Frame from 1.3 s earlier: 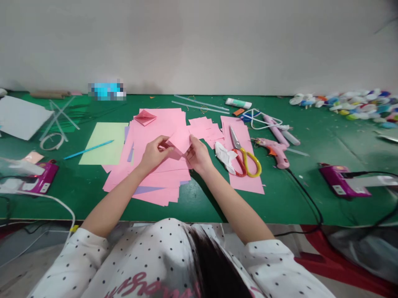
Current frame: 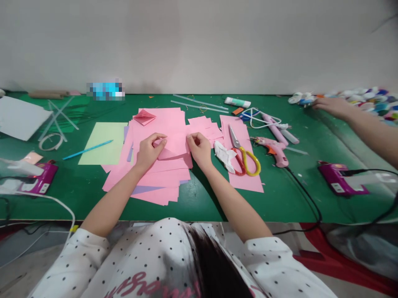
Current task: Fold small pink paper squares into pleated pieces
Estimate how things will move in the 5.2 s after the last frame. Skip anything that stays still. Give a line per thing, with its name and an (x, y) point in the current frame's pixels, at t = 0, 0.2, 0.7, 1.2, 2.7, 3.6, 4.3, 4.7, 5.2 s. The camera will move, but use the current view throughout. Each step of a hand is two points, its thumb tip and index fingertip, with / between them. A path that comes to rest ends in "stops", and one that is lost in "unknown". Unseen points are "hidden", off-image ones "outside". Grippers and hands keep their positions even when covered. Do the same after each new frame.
small pink paper square: (175, 145) (176, 145) (179, 146) (180, 147) (201, 134) stops
small pink paper square: hidden hidden hidden hidden hidden (167, 147) (167, 145) (166, 142) (166, 138)
small pink paper square: hidden hidden hidden hidden hidden (174, 148) (178, 147) (178, 144) (180, 141)
left hand: (165, 141)/(166, 138) (162, 141)/(164, 138) (167, 148)/(170, 143) (167, 148)/(170, 143) (171, 158)/(170, 141) (170, 149)/(169, 148) (167, 143)/(165, 151) (166, 141)/(161, 148) (163, 137)/(161, 142)
right hand: (188, 135)/(188, 140) (187, 139)/(187, 142) (185, 139)/(186, 144) (186, 142)/(186, 147) (205, 135)/(207, 130) (174, 147)/(173, 148) (179, 141)/(178, 145) (181, 138)/(182, 142) (184, 136)/(186, 141)

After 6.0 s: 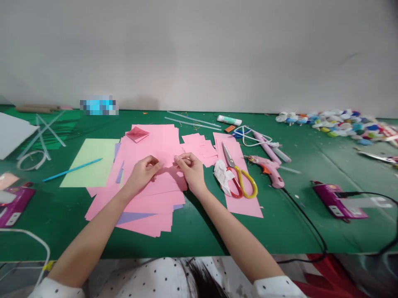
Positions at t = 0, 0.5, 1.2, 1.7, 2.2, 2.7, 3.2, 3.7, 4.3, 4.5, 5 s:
small pink paper square: (161, 160) (136, 148) (137, 143) (137, 144) hidden hidden hidden hidden hidden hidden hidden
small pink paper square: (173, 160) (173, 161) (172, 161) (168, 166) (162, 169) (163, 165) (173, 163) (183, 155) hidden hidden hidden
long pink paper strip: hidden hidden (151, 182) (151, 182) (151, 182) (151, 182) (151, 182) (153, 187) (161, 189) (156, 188) (154, 193)
left hand: (164, 163)/(159, 167) (138, 149)/(136, 157) (138, 139)/(137, 137) (134, 136)/(134, 140) (157, 166)/(155, 157) (162, 172)/(159, 159) (161, 171)/(156, 155) (160, 170)/(158, 174) (164, 164)/(162, 169) (160, 164)/(158, 169) (160, 169)/(159, 172)
right hand: (176, 157)/(178, 160) (177, 157)/(177, 159) (175, 162)/(175, 160) (170, 167)/(169, 163) (162, 178)/(164, 159) (163, 176)/(162, 159) (171, 168)/(178, 149) (184, 156)/(187, 151) (191, 154)/(178, 153) (177, 161)/(173, 159) (159, 181)/(164, 170)

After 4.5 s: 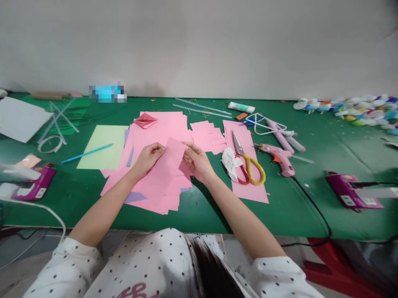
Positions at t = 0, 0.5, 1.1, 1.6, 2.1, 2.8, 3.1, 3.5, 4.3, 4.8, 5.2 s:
left hand: (167, 148)/(165, 154) (167, 153)/(166, 157) (172, 153)/(168, 156) (176, 160)/(161, 166) (178, 161)/(159, 165) (178, 160)/(162, 165) (177, 159)/(168, 165) stops
right hand: (184, 146)/(180, 145) (166, 164)/(170, 155) (173, 154)/(173, 150) (175, 150)/(181, 160) (177, 149)/(185, 161) (176, 149)/(185, 160) (177, 149)/(183, 160) (179, 147)/(179, 154) (180, 147)/(179, 150) (181, 148)/(177, 148) (182, 146)/(179, 147)

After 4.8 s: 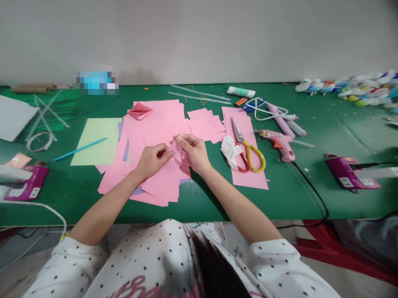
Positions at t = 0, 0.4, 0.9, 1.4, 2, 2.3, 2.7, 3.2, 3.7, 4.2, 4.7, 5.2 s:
left hand: (174, 152)/(166, 159) (174, 152)/(167, 160) (175, 153)/(166, 161) (176, 154)/(166, 161) (175, 154)/(176, 142) (175, 153)/(176, 142) (174, 153)/(176, 142) (175, 153)/(175, 142) (173, 151)/(173, 138) (174, 153)/(174, 141) (173, 150)/(173, 138) (172, 150)/(170, 135)
right hand: (177, 138)/(174, 139) (179, 137)/(176, 138) (178, 136)/(176, 138) (180, 135)/(180, 141) (179, 134)/(180, 141) (179, 134)/(181, 139) (179, 136)/(181, 139) (181, 135)/(182, 139) (179, 137)/(180, 139) (181, 134)/(181, 138) (177, 137)/(182, 147) (176, 138)/(181, 148)

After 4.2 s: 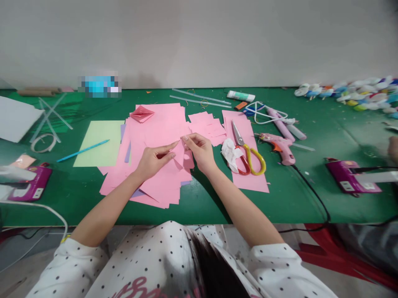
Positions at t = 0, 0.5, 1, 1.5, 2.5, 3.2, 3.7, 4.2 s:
long pink paper strip: (164, 171) (164, 170) (163, 170) (164, 180) (163, 175) (165, 174) stops
left hand: (176, 155)/(176, 143) (175, 153)/(174, 140) (174, 152)/(172, 138) (172, 148)/(168, 154) (170, 144)/(161, 154) (168, 143)/(153, 151) (170, 144)/(159, 152) (168, 143)/(158, 151)
right hand: (183, 137)/(182, 141) (179, 139)/(183, 150) (178, 141)/(182, 151) (167, 154)/(173, 161) (167, 150)/(173, 158) stops

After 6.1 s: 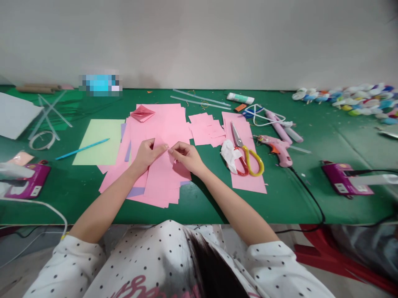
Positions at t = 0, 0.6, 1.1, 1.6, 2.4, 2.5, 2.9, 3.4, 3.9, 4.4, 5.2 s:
long pink paper strip: (161, 173) (166, 171) (168, 176) (171, 174) (164, 170) (163, 170) (162, 169) (161, 166) (165, 165) (168, 163) (169, 161)
left hand: (168, 146)/(161, 151) (166, 142)/(161, 147) (166, 141)/(162, 145) (160, 137)/(157, 142) (160, 137)/(156, 145) (159, 136)/(154, 145) (156, 135)/(151, 144) unknown
right hand: (168, 151)/(173, 155) (171, 154)/(175, 155) (170, 152)/(171, 154) (171, 152)/(175, 155) (171, 151)/(175, 154) (171, 152)/(175, 155) (171, 152)/(175, 155) (170, 149)/(175, 153) (170, 151)/(167, 144) (173, 147)/(172, 142) (175, 144)/(176, 141)

